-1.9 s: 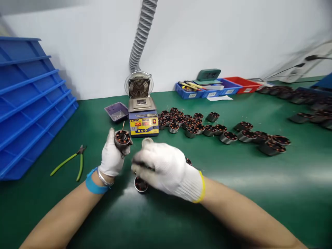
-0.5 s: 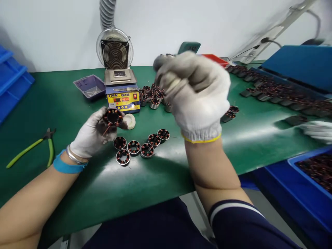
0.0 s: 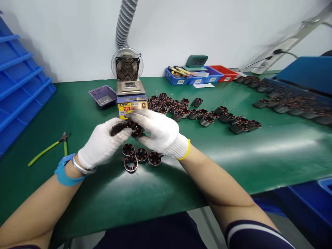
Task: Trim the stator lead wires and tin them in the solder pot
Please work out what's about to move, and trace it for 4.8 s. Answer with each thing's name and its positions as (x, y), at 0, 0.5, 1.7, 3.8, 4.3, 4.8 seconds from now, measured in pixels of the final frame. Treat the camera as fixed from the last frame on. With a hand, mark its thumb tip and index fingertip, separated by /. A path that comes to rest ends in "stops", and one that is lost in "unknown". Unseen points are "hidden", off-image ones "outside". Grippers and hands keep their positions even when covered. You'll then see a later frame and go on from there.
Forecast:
copper-wound stator: (136, 129) (139, 123) (146, 127) (133, 67) (130, 75) (173, 103)
left hand: (132, 127)/(129, 130) (134, 135)/(126, 139) (123, 127)/(123, 125) (131, 134)/(130, 121) stops
right hand: (139, 132)/(125, 116) (140, 130)/(132, 110) (145, 134)/(145, 122) (136, 76)/(136, 71) (127, 71)/(134, 72) (172, 111)/(172, 103)

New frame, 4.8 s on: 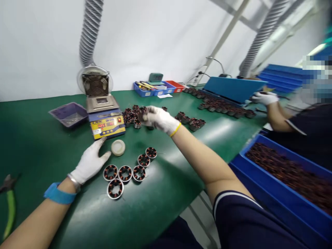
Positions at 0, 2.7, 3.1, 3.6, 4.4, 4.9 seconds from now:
copper-wound stator: (145, 116) hidden (160, 155) stops
copper-wound stator: hidden hidden (107, 153) (120, 145) (120, 147) (129, 140)
left hand: (109, 151)/(105, 138) (118, 152)/(126, 166) (115, 153)/(118, 150) (110, 169)/(100, 183) (105, 155)/(103, 160) (97, 147)/(97, 150)
right hand: (145, 123)/(144, 116) (111, 152)/(111, 149) (136, 136)/(129, 124) (125, 148)/(112, 135) (120, 151)/(114, 136) (130, 146)/(128, 136)

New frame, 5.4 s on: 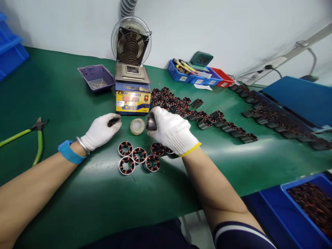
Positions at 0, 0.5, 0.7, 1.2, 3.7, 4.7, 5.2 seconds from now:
copper-wound stator: (151, 123) (152, 126) (158, 120) (140, 43) (243, 141) hidden hidden
copper-wound stator: hidden hidden hidden hidden hidden (128, 122) (139, 129)
left hand: (121, 122)/(121, 118) (127, 132)/(128, 119) (126, 130)/(127, 117) (122, 120)/(120, 112) (120, 109)/(119, 107) (100, 97)/(119, 105) (117, 111)/(124, 120)
right hand: (152, 129)/(154, 117) (158, 123)/(154, 122) (162, 120)/(159, 116) (138, 58)/(134, 56) (199, 141)/(221, 104) (146, 114)/(141, 109) unknown

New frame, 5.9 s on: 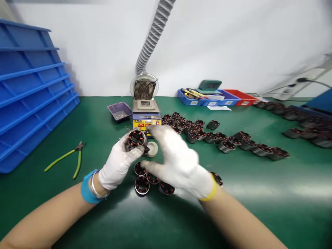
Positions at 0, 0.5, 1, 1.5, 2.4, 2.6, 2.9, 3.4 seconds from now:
copper-wound stator: (136, 140) (149, 144) (148, 147) (165, 146) (162, 146) (167, 145) (162, 146) (148, 90)
left hand: (145, 146)/(141, 135) (127, 136)/(127, 135) unknown
right hand: (149, 154)/(148, 133) (156, 150)/(148, 134) (156, 154)/(147, 142) (166, 155)/(161, 139) (164, 152)/(160, 140) (168, 151)/(163, 138) (166, 149)/(161, 145) (151, 98)/(147, 92)

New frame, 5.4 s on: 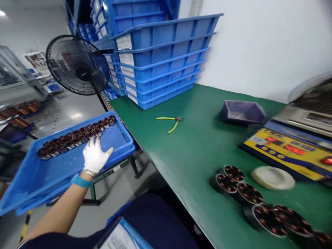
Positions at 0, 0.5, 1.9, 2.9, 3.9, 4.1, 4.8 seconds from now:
bunch of copper-wound stators: (257, 201) (257, 201) (254, 207) (251, 213) (200, 160) (164, 145) (112, 135)
left hand: (113, 147)/(102, 140) (160, 163)/(155, 147) (236, 220)/(245, 191) (252, 227)/(244, 203) (192, 172)/(186, 159) (151, 154)/(147, 144) (112, 142)/(105, 134)

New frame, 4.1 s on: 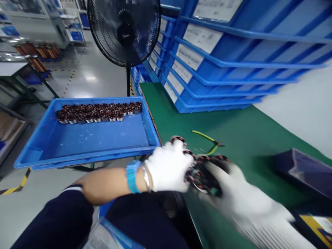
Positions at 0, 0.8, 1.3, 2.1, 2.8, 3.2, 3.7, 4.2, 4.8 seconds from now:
bunch of copper-wound stators: (200, 169) (130, 122) (129, 122) (128, 124) (131, 124) (130, 124) (129, 125) (101, 136) (71, 127)
left hand: (188, 180)/(183, 163) (129, 129)/(123, 117) (127, 129)/(123, 121) (123, 132)/(121, 120) (124, 133)/(126, 122) (127, 132)/(125, 122) (128, 130)/(126, 121) (99, 143)/(98, 132) (78, 140)/(73, 139)
right hand: (197, 183)/(197, 158) (134, 127)/(137, 120) (130, 129)/(137, 119) (134, 132)/(139, 123) (134, 128)/(136, 119) (131, 131)/(134, 119) (130, 133)/(131, 122) (102, 143)/(105, 134) (95, 144)/(95, 138)

